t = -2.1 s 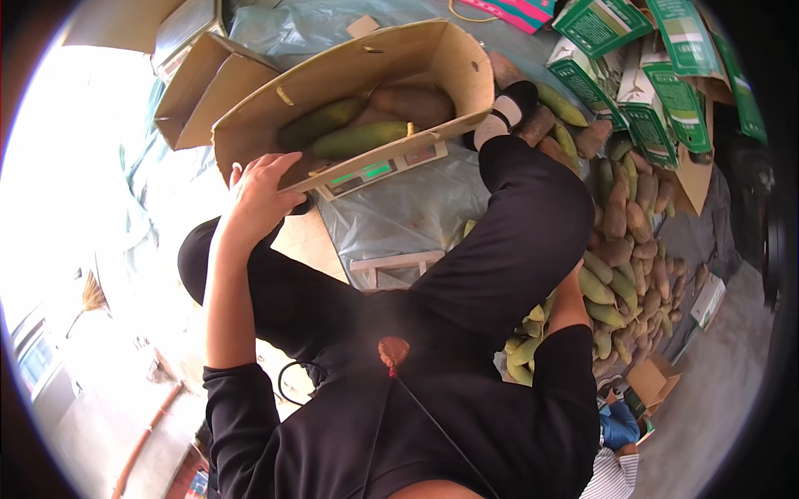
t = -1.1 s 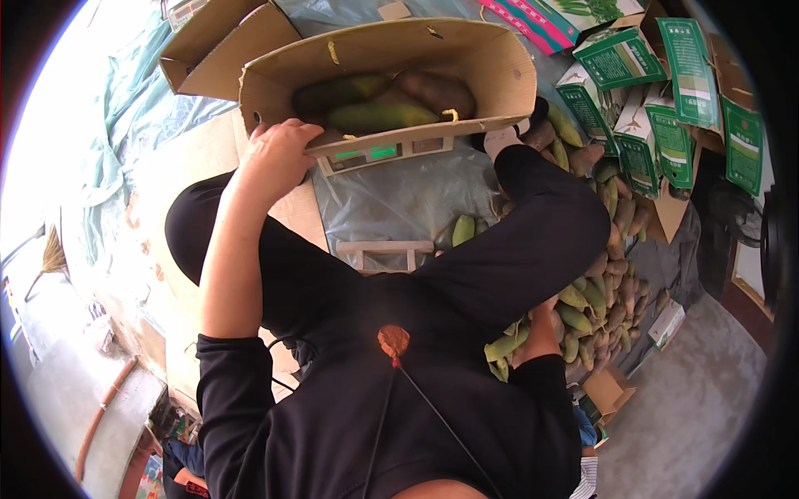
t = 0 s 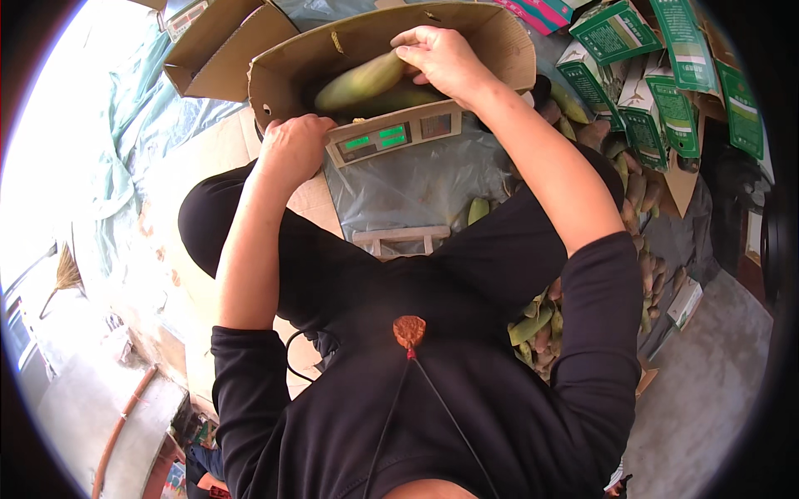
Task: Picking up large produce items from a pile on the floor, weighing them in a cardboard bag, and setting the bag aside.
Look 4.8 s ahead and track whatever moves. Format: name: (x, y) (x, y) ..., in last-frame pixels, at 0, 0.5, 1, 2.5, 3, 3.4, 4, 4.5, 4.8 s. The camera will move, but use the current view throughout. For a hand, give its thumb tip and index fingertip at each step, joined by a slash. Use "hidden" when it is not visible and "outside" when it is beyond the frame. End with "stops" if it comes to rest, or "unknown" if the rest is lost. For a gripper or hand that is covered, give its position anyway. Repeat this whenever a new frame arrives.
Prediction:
cardboard bag with yellow rope handles: (390, 69) (397, 74) (395, 72) (385, 70) (384, 73) (392, 76) (369, 63) (363, 58) (369, 55)
pale green radish: (362, 82) (360, 115) stops
green radish with thin root: hidden hidden hidden hidden hidden hidden (495, 225) (501, 217) (565, 161)
left hand: (320, 141)/(330, 132) (323, 139)/(328, 131) (323, 141)/(329, 131) (322, 137)/(332, 129) (323, 143)/(333, 133) (323, 137)/(328, 128) (305, 139)/(305, 130) (299, 140)/(294, 135) (306, 140)/(305, 128)
right hand: (394, 52)/(392, 48) (605, 145)/(609, 135) (568, 269)/(575, 254) (400, 80)/(374, 43) (512, 54)/(506, 19) (583, 210)/(589, 202) (504, 241)/(521, 226) (508, 230)/(525, 217) (569, 178)/(591, 163)

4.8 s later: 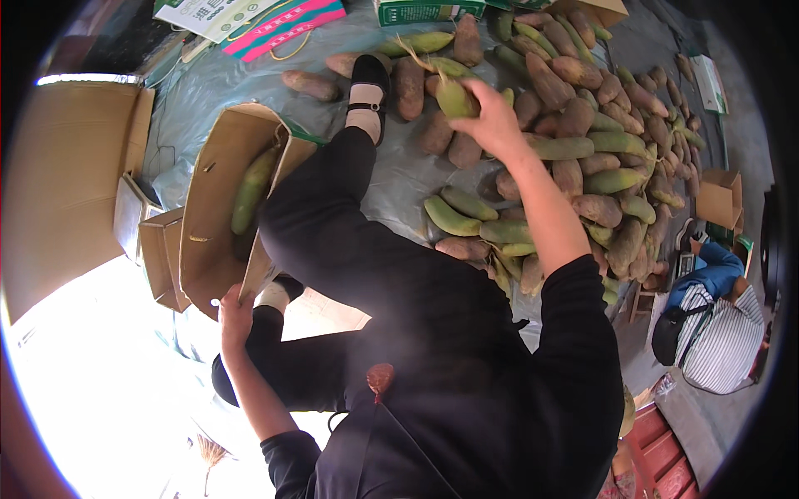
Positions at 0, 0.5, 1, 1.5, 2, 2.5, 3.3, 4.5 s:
cardboard bag with yellow rope handles: (235, 206) (225, 237) (239, 226) (244, 216) stops
green radish with thin root: (457, 99) (166, 176) (279, 198) stops
dark and light green radish: hidden hidden hidden (528, 230) (539, 231) (477, 70) (259, 213) (259, 213)
left hand: (250, 294)/(246, 285) (257, 292)/(256, 281) (256, 292)/(256, 278) (261, 290)/(255, 270) (255, 294)/(248, 275) (257, 287)/(258, 279) (262, 288)/(261, 276) (258, 285)/(246, 270)
right hand: (455, 123)/(462, 84) (184, 203)/(145, 167) (201, 177)/(185, 149) (514, 207)/(513, 178) (529, 240)/(529, 210) (487, 114)/(487, 68) (230, 182)/(199, 156) (494, 225)/(500, 210)

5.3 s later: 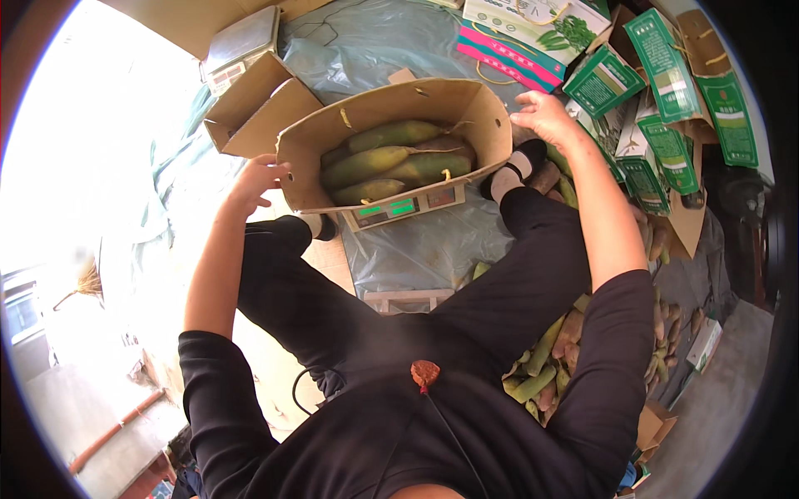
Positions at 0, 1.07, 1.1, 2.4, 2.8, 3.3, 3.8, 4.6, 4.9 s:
cardboard bag with yellow rope handles: (395, 147) (344, 121) (335, 118) (277, 411) (252, 409) (252, 409) (282, 406) (276, 416) (277, 418)
left hand: (290, 165)/(288, 164) (214, 155)/(223, 160) (201, 160)/(211, 162) (272, 417)/(273, 419) (245, 409)/(235, 407) (334, 334)/(321, 318) (356, 373)/(353, 366) (329, 397)/(325, 388) (318, 413)/(311, 403)
right hand: (512, 118)/(517, 99) (434, 52)/(438, 45) (417, 43)/(422, 37) (260, 361)/(256, 347) (219, 281)/(213, 269) (442, 144)/(440, 130) (458, 153)/(456, 145) (437, 172)/(433, 161) (429, 172)/(422, 156)

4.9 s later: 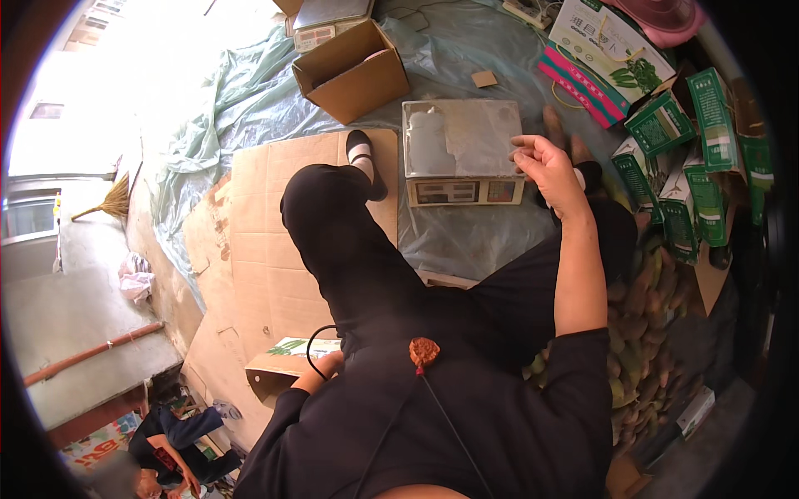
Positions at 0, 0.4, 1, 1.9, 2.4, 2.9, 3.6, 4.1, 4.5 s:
cardboard bag with yellow rope handles: (755, 162) (755, 162) (755, 162) (755, 162) hidden hidden hidden (586, 62) (489, 103)
left hand: (323, 378)/(319, 366) (310, 400)/(301, 388) (310, 328)/(302, 311) (283, 160)/(283, 154) (445, 129)/(452, 122) (456, 141)/(462, 133) (469, 135)/(480, 112) (462, 123)/(473, 74) (442, 149)/(445, 141)
right hand: (517, 155)/(511, 143) (519, 159)/(514, 146) (496, 161)/(495, 146) (717, 160)/(720, 154) (745, 145)/(753, 156) unknown

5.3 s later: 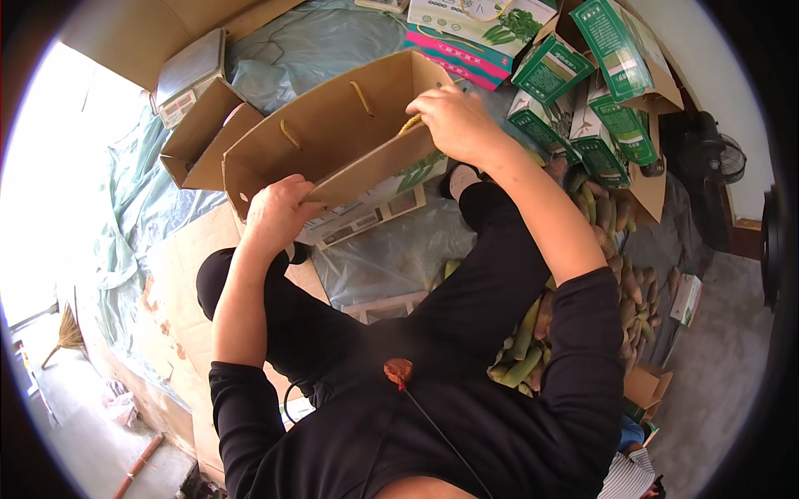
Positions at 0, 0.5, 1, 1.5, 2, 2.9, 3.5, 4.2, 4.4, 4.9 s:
cardboard bag with yellow rope handles: (340, 147) (354, 131) (353, 140) (354, 152) (345, 154) (347, 153) (339, 156) (333, 164) (344, 151) (372, 144)
green radish: hidden hidden hidden hidden hidden (515, 300) (468, 91) (335, 165) stops
left hand: (318, 209)/(312, 200) (313, 191)/(313, 181) (311, 199)/(314, 188) (307, 204)/(315, 189) (300, 203)/(307, 183) (324, 210)/(326, 201) (323, 210)/(324, 198) (317, 205)/(317, 194) (325, 206)/(325, 188) (483, 190)/(477, 190)
right hand: (426, 114)/(413, 109) (476, 102)/(466, 99) (404, 106)/(401, 95) (539, 164)/(540, 151) (496, 318)/(497, 311) (518, 303)/(530, 292) (490, 103)/(489, 82) (382, 113)/(378, 93) (544, 121)/(547, 109) (487, 280)/(488, 276)

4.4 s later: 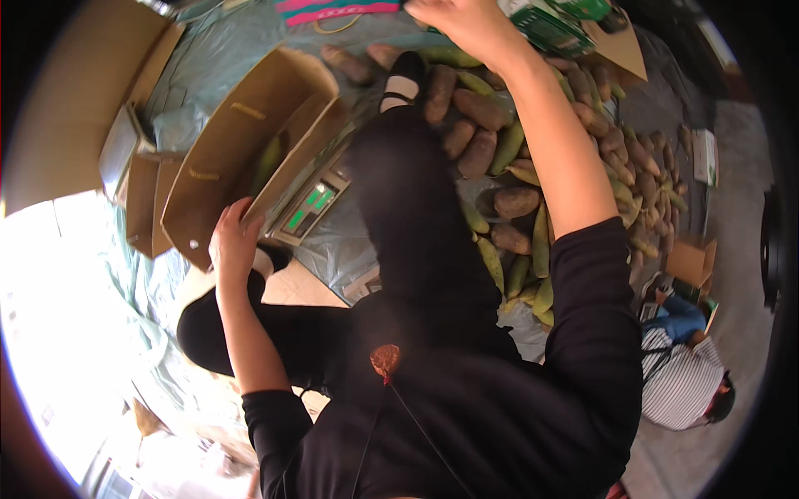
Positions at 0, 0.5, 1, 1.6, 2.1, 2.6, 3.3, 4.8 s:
curved green radish: hidden (448, 223) (448, 223) (435, 219) (438, 224) (469, 151) (260, 111) (282, 139)
left hand: (255, 219)/(249, 202) (378, 126)/(378, 128) (394, 130)/(383, 126) (399, 138)/(389, 125) (410, 136)/(397, 121) (255, 160)/(252, 145) (250, 228)/(253, 211) (243, 237)/(248, 225)
right hand: (415, 11)/outside (475, 205)/(476, 200) (472, 216)/(475, 211) (433, 212)/(431, 205) (435, 218)/(433, 210) (473, 154)/(480, 127) (254, 98)/(260, 66) (506, 170)/(508, 158)

